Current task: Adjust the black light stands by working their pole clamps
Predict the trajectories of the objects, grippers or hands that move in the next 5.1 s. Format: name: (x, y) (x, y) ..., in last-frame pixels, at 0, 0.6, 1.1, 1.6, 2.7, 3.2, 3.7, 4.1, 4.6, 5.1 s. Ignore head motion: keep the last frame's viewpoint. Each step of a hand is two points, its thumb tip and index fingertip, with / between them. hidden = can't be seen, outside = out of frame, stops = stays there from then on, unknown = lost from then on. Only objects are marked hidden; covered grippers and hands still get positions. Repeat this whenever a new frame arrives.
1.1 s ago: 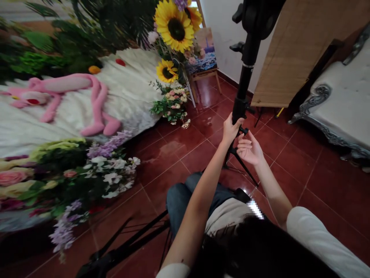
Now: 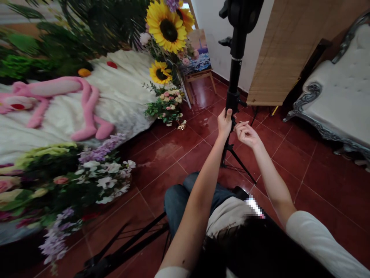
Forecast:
black light stand: (232, 100) (224, 89) (224, 87) (223, 86) (224, 84) (224, 74) stops
left hand: (229, 108)/(234, 114) (224, 91)/(228, 101) (223, 90)/(228, 99) (222, 91)/(228, 100) (227, 93)/(226, 96) (225, 94)/(228, 99) stops
right hand: (241, 122)/(245, 123) (233, 109)/(238, 109) (233, 107)/(238, 106) (233, 108)/(234, 110) (210, 63)/(214, 72) (204, 1)/(216, 23) (215, 5)/outside (240, 120)/(233, 115) (230, 113)/(230, 109) (232, 116)/(234, 110)

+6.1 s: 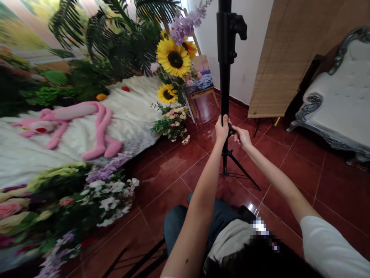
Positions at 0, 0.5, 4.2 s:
left hand: (225, 114)/(228, 121) (210, 172)/(213, 172) unknown

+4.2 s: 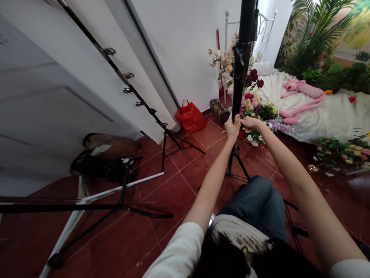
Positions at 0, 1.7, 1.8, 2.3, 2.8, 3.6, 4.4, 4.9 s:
black light stand: (237, 97) (239, 108) (240, 107) (240, 108) (240, 107) (239, 102) (239, 105) (310, 197)
left hand: (236, 115)/(239, 119) (243, 131)/(238, 129) (243, 131)/(238, 129) (243, 133)/(237, 127) (244, 131)/(238, 128) (243, 132)/(237, 130) (242, 132)/(237, 130) (261, 162)/(257, 157)
right hand: (236, 122)/(238, 123) (226, 93)/(235, 72) (227, 102)/(234, 84) (231, 125)/(234, 110) (242, 121)/(243, 123) (244, 121)/(240, 126) (239, 120)/(244, 127) (319, 178)/(311, 182)

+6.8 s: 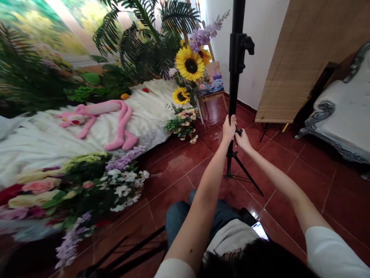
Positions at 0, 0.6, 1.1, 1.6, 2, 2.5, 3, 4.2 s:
black light stand: (233, 97) (233, 98) (231, 100) (231, 104) (232, 112) stops
right hand: (235, 132)/(237, 133) (239, 118)/(245, 109) (222, 66)/(224, 62) (220, 107)/(228, 105) (221, 115)/(225, 112) (240, 132)/(243, 131) (237, 138)/(241, 139) (239, 128)/(241, 139)

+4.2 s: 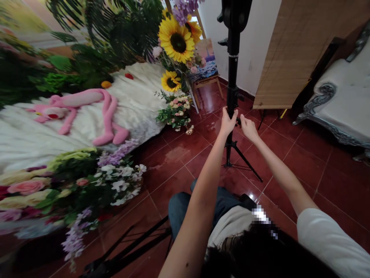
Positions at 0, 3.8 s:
left hand: (238, 108)/(232, 108) outside
right hand: (239, 113)/(240, 126) outside

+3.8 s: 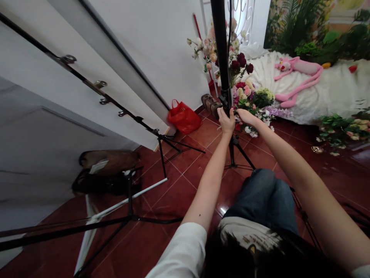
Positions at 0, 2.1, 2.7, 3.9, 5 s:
black light stand: (225, 93) (227, 79) (226, 83) (225, 88) (226, 88)

